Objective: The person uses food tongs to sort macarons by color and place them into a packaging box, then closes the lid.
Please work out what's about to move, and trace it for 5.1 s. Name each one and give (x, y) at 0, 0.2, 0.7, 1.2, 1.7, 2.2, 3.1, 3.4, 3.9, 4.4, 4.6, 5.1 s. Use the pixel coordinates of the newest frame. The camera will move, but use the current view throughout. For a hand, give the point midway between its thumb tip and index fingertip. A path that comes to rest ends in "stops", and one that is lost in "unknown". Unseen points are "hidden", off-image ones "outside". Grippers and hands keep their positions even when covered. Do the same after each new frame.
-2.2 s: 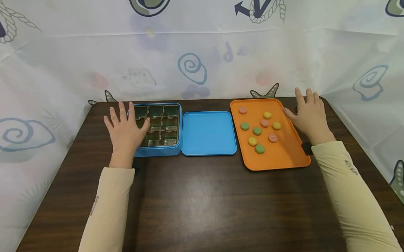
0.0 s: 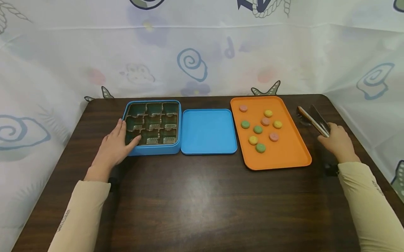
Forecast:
metal food tongs: (319, 125) (322, 123) (312, 120) (293, 118) (287, 118) (287, 118) (285, 111) (275, 106) (241, 99) (205, 105) (198, 105) (189, 110)
yellow macaron: (269, 113) (269, 113) (269, 113) (269, 113) (269, 113) (269, 112) (268, 101) (254, 95) (220, 90) (184, 98) (179, 100) (171, 106)
right hand: (319, 130) (318, 127) (308, 124) (292, 121) (286, 122) (285, 122) (282, 114) (272, 109) (240, 102) (204, 106) (197, 107) (188, 112)

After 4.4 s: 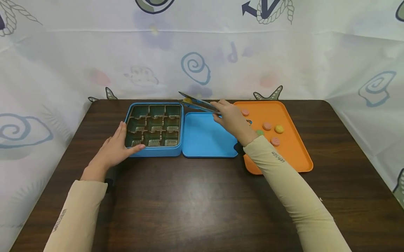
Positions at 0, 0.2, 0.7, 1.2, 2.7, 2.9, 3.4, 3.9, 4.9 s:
metal food tongs: (208, 108) (201, 108) (192, 113) (192, 112) (285, 119) (292, 122) (298, 131) (300, 134) (300, 136)
yellow macaron: (187, 101) (182, 103) (174, 108) (174, 115) stops
right hand: (206, 109) (200, 110) (191, 115) (191, 115) (282, 122) (289, 126) (296, 134) (299, 137) (298, 138)

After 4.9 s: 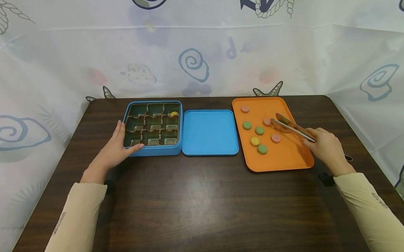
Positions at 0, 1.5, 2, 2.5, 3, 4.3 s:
metal food tongs: (301, 132) (300, 126) (282, 115) (236, 106) (199, 116) (197, 122)
yellow macaron: (280, 125) (279, 116) (258, 104) (213, 100) (175, 111) (172, 128)
right hand: (299, 135) (297, 129) (277, 117) (233, 110) (198, 119) (193, 123)

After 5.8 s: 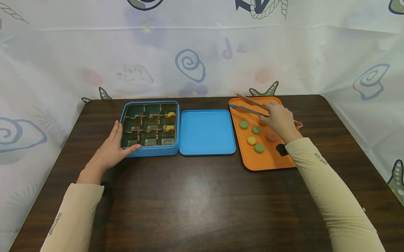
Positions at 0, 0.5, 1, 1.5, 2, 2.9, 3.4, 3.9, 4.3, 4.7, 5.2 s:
metal food tongs: (259, 110) (259, 111) (257, 110) (257, 111) (258, 111) (253, 101) (224, 105) (196, 127) (190, 136) stops
pink macaron: (242, 109) (242, 109) (242, 109) (241, 107) (242, 107) (235, 93) (203, 99) (172, 124) (168, 134) (168, 135) (169, 141)
right hand: (255, 112) (256, 113) (254, 113) (254, 115) (256, 115) (250, 104) (221, 109) (195, 129) (188, 137) stops

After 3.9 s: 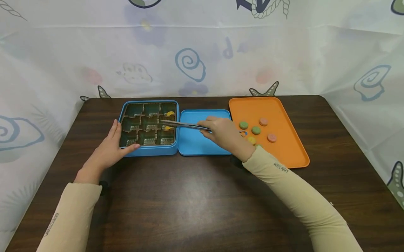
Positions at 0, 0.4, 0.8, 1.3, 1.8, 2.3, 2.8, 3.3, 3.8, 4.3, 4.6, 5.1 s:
metal food tongs: (196, 127) (190, 136) (190, 136) (191, 134) (212, 126) (257, 119) (280, 122) (282, 124) (282, 124) (282, 123) (281, 121) (259, 104)
pink macaron: (171, 124) (167, 133) (167, 134) (169, 140) stops
pink macaron: (263, 122) (263, 122) (263, 122) (263, 122) (263, 122) (263, 122) (263, 122) (263, 122) (264, 120) (264, 118) (263, 114) (240, 97)
right hand: (194, 129) (187, 137) (186, 138) (187, 136) (209, 128) (254, 122) (276, 125) (279, 126) (279, 126) (279, 126) (278, 123) (255, 107)

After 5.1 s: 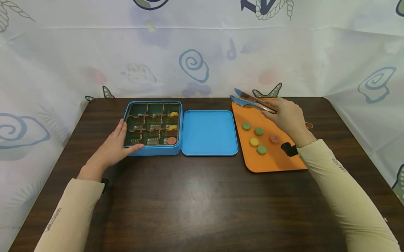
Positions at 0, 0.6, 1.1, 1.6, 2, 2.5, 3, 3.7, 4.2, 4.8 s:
metal food tongs: (262, 105) (209, 96) (180, 104) (172, 107) (172, 108) (184, 95) (228, 101) (285, 128) (296, 139) (296, 141)
pink macaron: (244, 98) (189, 90) (162, 99) (156, 104) (156, 115) stops
right hand: (258, 108) (204, 98) (177, 104) (171, 110) (170, 110) (185, 98) (225, 103) (280, 132) (293, 142) (293, 146)

